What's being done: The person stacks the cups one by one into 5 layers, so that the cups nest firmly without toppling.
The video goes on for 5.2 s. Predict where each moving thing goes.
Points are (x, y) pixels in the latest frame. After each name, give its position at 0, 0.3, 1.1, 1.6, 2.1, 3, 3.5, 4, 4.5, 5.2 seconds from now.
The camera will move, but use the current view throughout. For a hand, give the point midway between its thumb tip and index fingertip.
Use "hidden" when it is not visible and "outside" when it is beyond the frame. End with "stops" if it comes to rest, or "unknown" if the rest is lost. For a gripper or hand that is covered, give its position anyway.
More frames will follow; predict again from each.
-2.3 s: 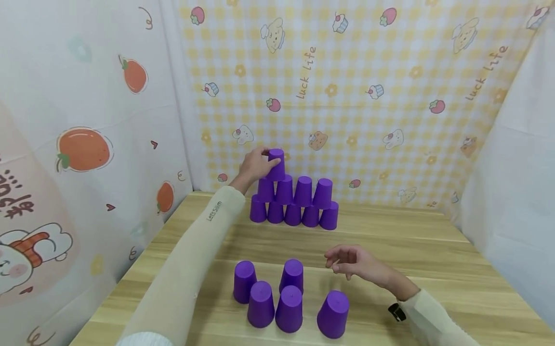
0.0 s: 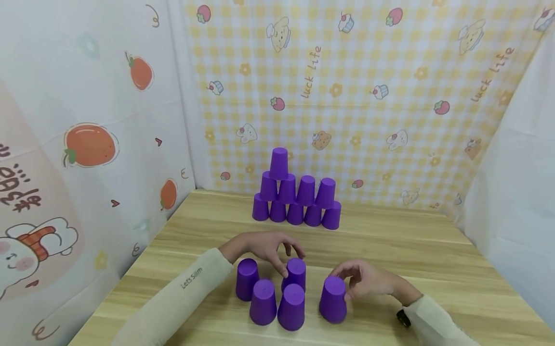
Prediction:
purple plastic cup: (295, 273) (295, 272) (291, 239) (294, 205) (301, 179) (305, 164) stops
purple plastic cup: (333, 299) (331, 279) (326, 241) (326, 218) (326, 192) (325, 171) (326, 169) (325, 168) (322, 168) (321, 167)
left hand: (294, 269) (294, 271) (289, 231) (289, 195) (301, 168) (305, 153) (304, 154) (301, 157) (298, 153) (298, 149)
right hand: (335, 292) (333, 272) (330, 235) (329, 211) (330, 183) (325, 162) (327, 161) (327, 160) (322, 159) (322, 160)

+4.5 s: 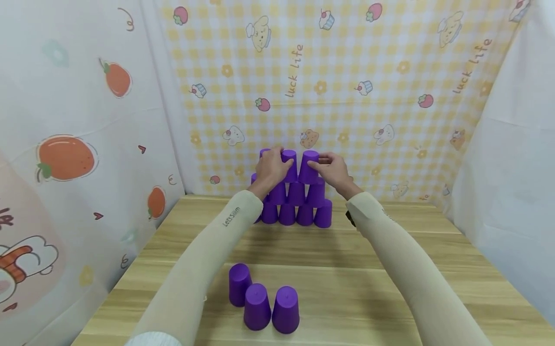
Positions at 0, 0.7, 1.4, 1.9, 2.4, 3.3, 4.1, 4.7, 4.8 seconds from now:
purple plastic cup: (239, 284) (239, 284) (239, 284) (239, 284) (239, 284) (245, 274) (252, 260) (259, 230) (260, 226)
purple plastic cup: (285, 309) (285, 309) (285, 309) (285, 309) (285, 309) (284, 309) (293, 277) (309, 242) (310, 238)
left hand: (285, 153) (284, 150) (263, 217) (258, 247) (242, 272) (243, 273) (250, 256) (256, 224) (257, 219)
right hand: (309, 159) (309, 160) (319, 185) (302, 232) (292, 270) (284, 302) (294, 267) (311, 234) (311, 229)

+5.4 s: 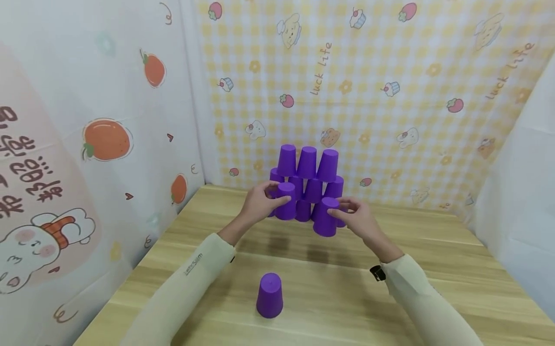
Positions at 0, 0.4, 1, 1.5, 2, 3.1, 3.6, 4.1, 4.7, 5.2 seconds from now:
purple plastic cup: (285, 201) (287, 182) (293, 149) (299, 130) stops
purple plastic cup: (327, 216) (328, 200) (325, 169) (327, 146) (326, 135) (321, 136) stops
left hand: (282, 193) (285, 173) (291, 136) (297, 117) (296, 117) (286, 124) (284, 164) (284, 207) (271, 214) (273, 214)
right hand: (329, 207) (332, 189) (327, 156) (328, 133) (328, 123) (329, 136) (323, 168) (306, 213) (278, 262) (271, 285)

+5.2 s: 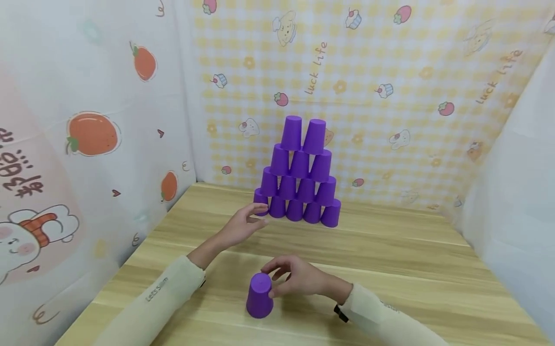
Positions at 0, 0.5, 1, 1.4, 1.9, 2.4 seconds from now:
purple plastic cup: (259, 295) (267, 288) (286, 252) (297, 225) (309, 179) (308, 137)
left hand: (265, 213) (269, 211) (270, 210) (273, 207) (284, 207) (287, 212)
right hand: (262, 285) (266, 281) (288, 246) (299, 217) (312, 168) (310, 124)

